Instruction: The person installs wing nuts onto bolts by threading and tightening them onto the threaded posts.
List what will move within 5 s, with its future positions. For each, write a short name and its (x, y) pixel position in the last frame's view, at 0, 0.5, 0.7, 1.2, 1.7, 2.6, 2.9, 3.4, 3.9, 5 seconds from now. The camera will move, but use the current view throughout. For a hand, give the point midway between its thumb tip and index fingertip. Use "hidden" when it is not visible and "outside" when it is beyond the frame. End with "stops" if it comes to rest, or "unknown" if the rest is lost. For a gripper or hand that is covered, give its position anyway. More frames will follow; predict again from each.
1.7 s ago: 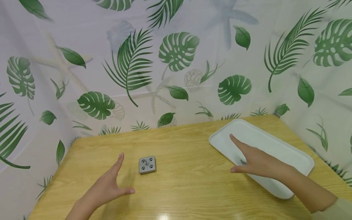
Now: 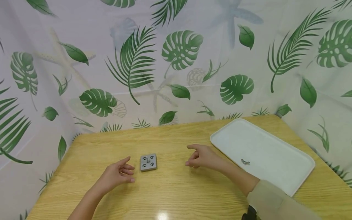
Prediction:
square metal plate with threaded post: (149, 163) (149, 163) (149, 163) (149, 163) (149, 163) (149, 163) (151, 163) (155, 162) (158, 163) (167, 162)
left hand: (142, 162) (144, 164) (146, 164) (148, 161) (150, 160) (152, 159) (154, 159) (157, 159) (160, 159) (168, 158)
right hand: (191, 151) (180, 151) (178, 153) (169, 155) (164, 157) (163, 159) (165, 159) (168, 158) (171, 158) (179, 158)

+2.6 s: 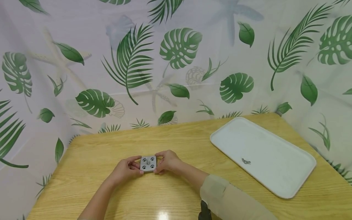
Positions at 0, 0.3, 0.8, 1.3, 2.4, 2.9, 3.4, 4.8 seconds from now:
square metal plate with threaded post: (149, 164) (151, 164) (155, 163) (158, 164) (166, 163) (173, 164) (180, 166) (191, 175)
left hand: (151, 159) (153, 160) (157, 159) (159, 160) (167, 158) (174, 160) (179, 161) (189, 170)
right hand: (162, 159) (164, 159) (168, 158) (170, 159) (179, 158) (185, 159) (192, 161) (203, 169)

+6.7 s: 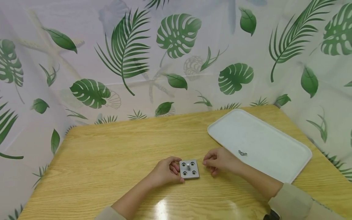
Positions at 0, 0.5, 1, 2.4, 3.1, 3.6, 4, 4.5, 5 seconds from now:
small metal wing nut: (243, 153) hidden hidden (242, 152) (238, 149) (225, 152) (213, 153) (201, 156) (194, 161)
right hand: (206, 158) (222, 153) (237, 151) (244, 150) (241, 148) (229, 150) (218, 151) (208, 153) (202, 156)

